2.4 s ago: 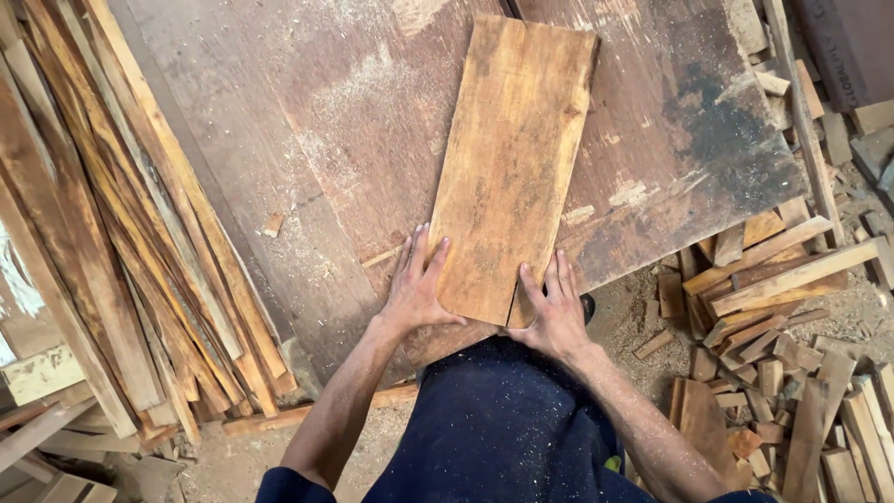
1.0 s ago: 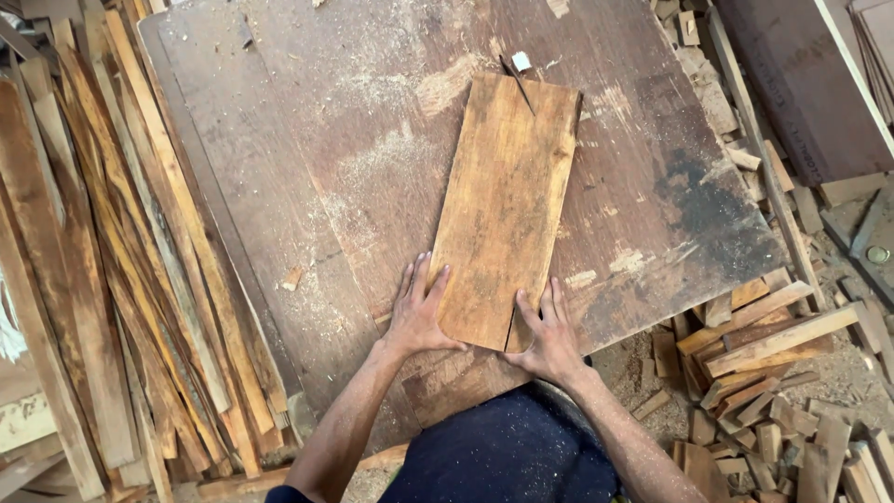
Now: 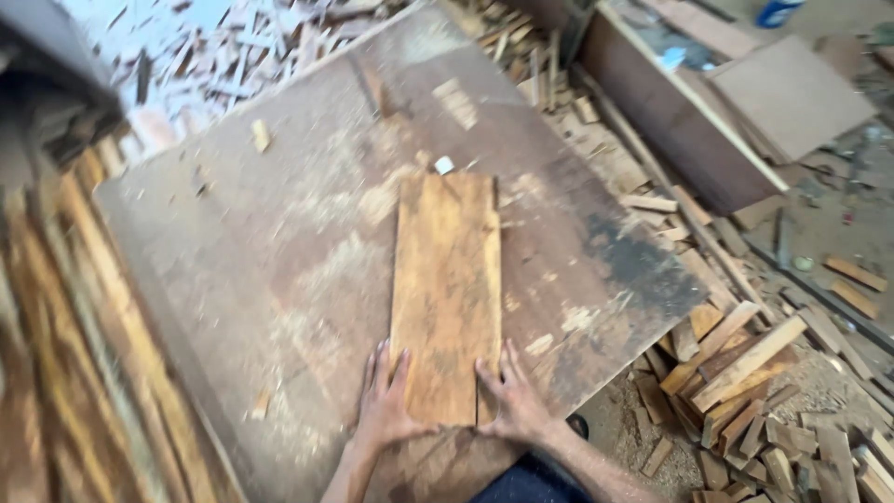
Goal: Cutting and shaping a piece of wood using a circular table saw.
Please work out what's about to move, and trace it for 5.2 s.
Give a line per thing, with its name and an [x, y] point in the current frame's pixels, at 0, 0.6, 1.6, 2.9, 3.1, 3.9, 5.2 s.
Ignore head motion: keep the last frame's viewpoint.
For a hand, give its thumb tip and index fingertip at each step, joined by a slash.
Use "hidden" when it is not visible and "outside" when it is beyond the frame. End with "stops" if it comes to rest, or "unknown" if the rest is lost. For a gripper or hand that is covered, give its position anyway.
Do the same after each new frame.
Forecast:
wide golden-brown wooden plank: [447, 299] [441, 296] [446, 278] [476, 314] [490, 318] [491, 304] [493, 286]
left hand: [437, 431]/[402, 351] [437, 423]/[401, 344] [432, 399]/[398, 321] [475, 448]/[439, 370] [488, 456]/[453, 379] [507, 450]/[468, 370] [515, 417]/[474, 343]
right hand: [479, 434]/[479, 358] [473, 425]/[474, 354] [470, 402]/[468, 329] [517, 448]/[509, 373] [530, 459]/[521, 380] [547, 445]/[528, 367] [549, 411]/[533, 339]

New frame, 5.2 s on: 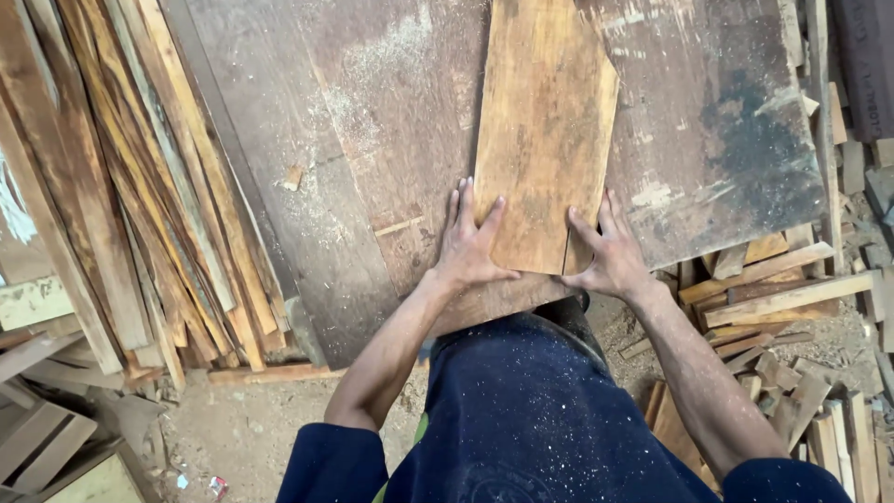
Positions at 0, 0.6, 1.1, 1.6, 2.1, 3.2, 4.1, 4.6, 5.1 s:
wide golden-brown wooden plank: [542, 137] [544, 140] [536, 115] [537, 107] [531, 89] [524, 71] [518, 69] [515, 63] [516, 59]
left hand: [520, 283]/[500, 199] [528, 286]/[505, 206] [526, 266]/[498, 183] [530, 264]/[498, 182] [523, 250]/[494, 167] [518, 227]/[484, 141] [518, 228]/[479, 136] [517, 221]/[479, 131] [517, 219]/[479, 127]
right hand: [557, 286]/[567, 211] [571, 286]/[574, 221] [565, 265]/[582, 214] [571, 255]/[585, 209] [560, 239]/[575, 191] [558, 224]/[572, 175] [556, 217]/[571, 164] [556, 211]/[569, 158] [555, 209]/[569, 156]

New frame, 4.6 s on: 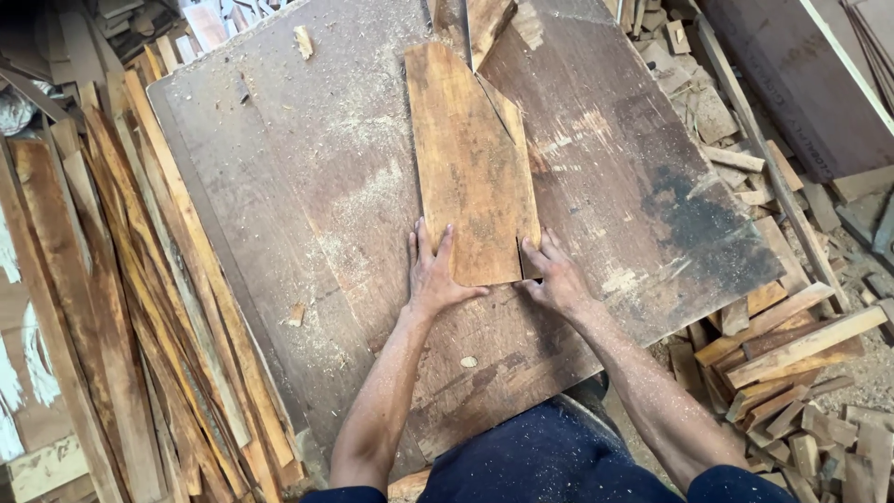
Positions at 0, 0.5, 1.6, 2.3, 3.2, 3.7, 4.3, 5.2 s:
wide golden-brown wooden plank: [471, 170] [472, 168] [460, 165] [651, 353] [699, 118] [794, 316] [761, 282] [633, 183]
broad triangular wood offcut: [487, 24] [487, 24] [487, 24] [487, 24] outside outside hidden hidden
narrow wedge-shaped wood offcut: hidden hidden [506, 104] [506, 104] [543, 24] outside hidden hidden
left hand: [489, 296]/[448, 223] [490, 295]/[448, 221] [485, 289]/[439, 217] outside/[636, 430] [694, 208]/[712, 222] [772, 410]/[762, 409] [757, 432]/[708, 393] [676, 330]/[620, 304]
right hand: [523, 286]/[526, 239] [523, 284]/[527, 237] [516, 281]/[517, 235] [730, 409]/[722, 378] [763, 128]/[757, 145] outside [791, 284]/[816, 227] [657, 216]/[660, 162]

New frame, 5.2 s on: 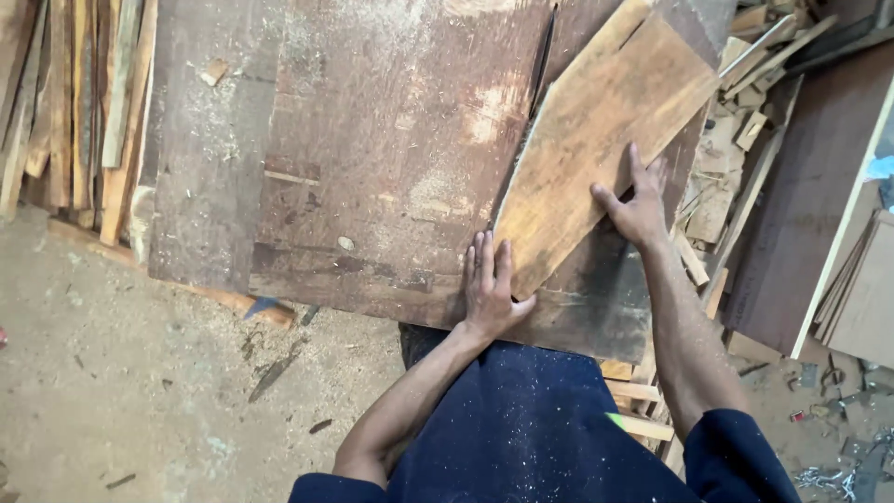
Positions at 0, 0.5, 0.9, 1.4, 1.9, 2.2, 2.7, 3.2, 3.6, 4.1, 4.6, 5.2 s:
wide golden-brown wooden plank: [598, 144] [600, 119] [604, 119] [608, 119] [602, 135] [602, 137] [603, 128] [607, 127] [610, 118] [610, 109] stops
left hand: [531, 292]/[504, 240] [536, 275]/[506, 217] [534, 271]/[507, 210] [532, 264]/[506, 202] [513, 284]/[492, 225] [510, 283]/[489, 226] [510, 275]/[488, 212] [498, 257]/[484, 198] [496, 251]/[482, 186] [498, 240]/[484, 182] stops
right hand: [594, 191]/[636, 146] [597, 175]/[635, 130] [598, 170]/[636, 125] [601, 162]/[642, 121] [589, 194]/[633, 152] [589, 194]/[633, 152] [591, 184]/[631, 144] [589, 181]/[631, 142] [591, 177]/[635, 139] [592, 170]/[634, 128] [593, 159]/[635, 118] [596, 160]/[639, 119]

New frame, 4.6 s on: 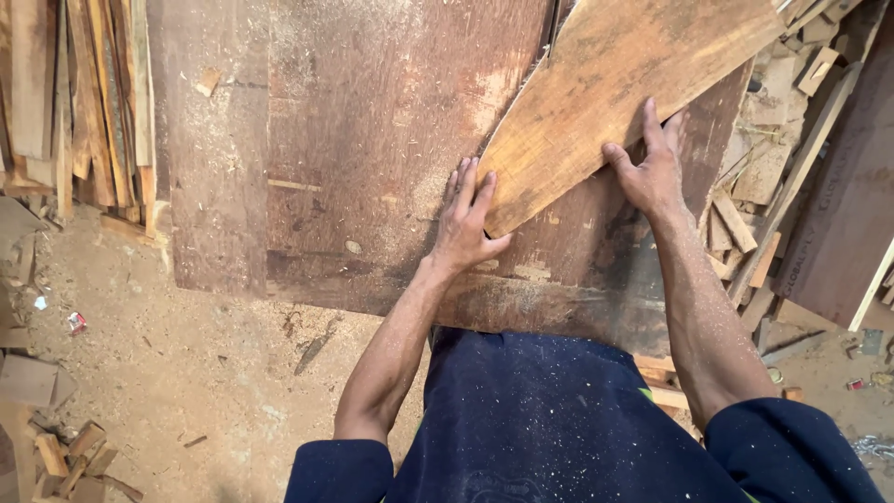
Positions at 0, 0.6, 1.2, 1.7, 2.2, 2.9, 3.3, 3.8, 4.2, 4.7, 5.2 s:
wide golden-brown wooden plank: [624, 81] [623, 89] [522, 241] [444, 225] [462, 209] [467, 158] [471, 141] [477, 112] [479, 128] [498, 128] [504, 121]
left hand: [508, 234]/[488, 171] [507, 238]/[486, 177] [323, 240]/[319, 226] [457, 370]/[415, 287] [399, 338]/[400, 252] [381, 283]/[397, 196] [386, 263]/[402, 174] [395, 234]/[410, 141] [406, 256]/[418, 162] [438, 260]/[440, 163] [454, 262]/[451, 168]
right hand: [605, 149]/[652, 99] [607, 153]/[656, 102] [591, 287]/[659, 256] [493, 374]/[513, 336] [464, 351]/[487, 309] [452, 312]/[476, 270] [454, 292]/[480, 251] [460, 262]/[489, 217] [474, 278]/[499, 232] [504, 275]/[527, 224] [526, 271]/[542, 219]

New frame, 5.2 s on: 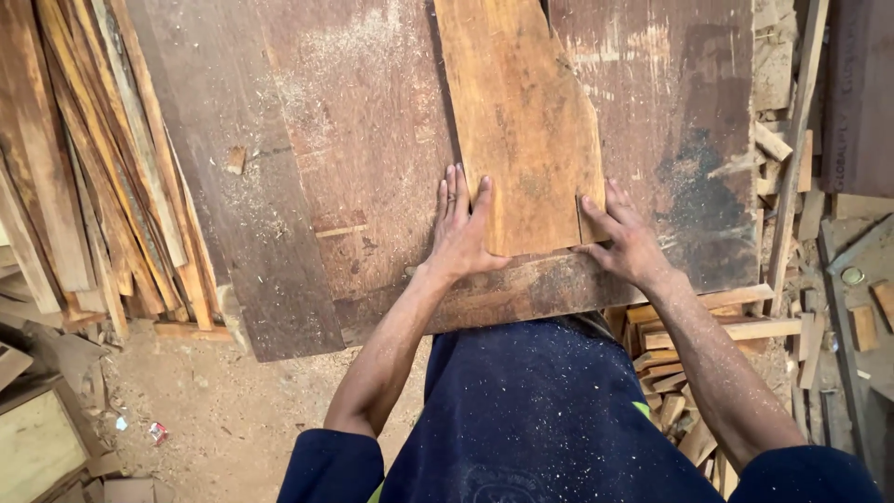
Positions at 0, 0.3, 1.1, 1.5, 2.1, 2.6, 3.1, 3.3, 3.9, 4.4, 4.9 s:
wide golden-brown wooden plank: [520, 119] [518, 114] [512, 193] [499, 250] [466, 249] [485, 204] [501, 153] [505, 141] [505, 124] [520, 172] [579, 194]
left hand: [507, 264]/[481, 176] [511, 264]/[479, 175] [494, 274]/[435, 238] [497, 331]/[484, 315] [480, 340]/[474, 329] [494, 353]/[443, 270] [475, 297]/[452, 207] [474, 286]/[452, 195] [473, 265]/[453, 169] [542, 339]/[513, 248] [462, 256]/[431, 174]
right hand: [579, 254]/[582, 199] [576, 250]/[580, 195] [571, 338]/[582, 281] [545, 219]/[555, 187] [746, 127]/[726, 135] [540, 349]/[544, 277] [527, 302]/[542, 236] [523, 292]/[541, 225] [522, 270]/[542, 202] [591, 268]/[604, 215] [624, 273]/[675, 233]

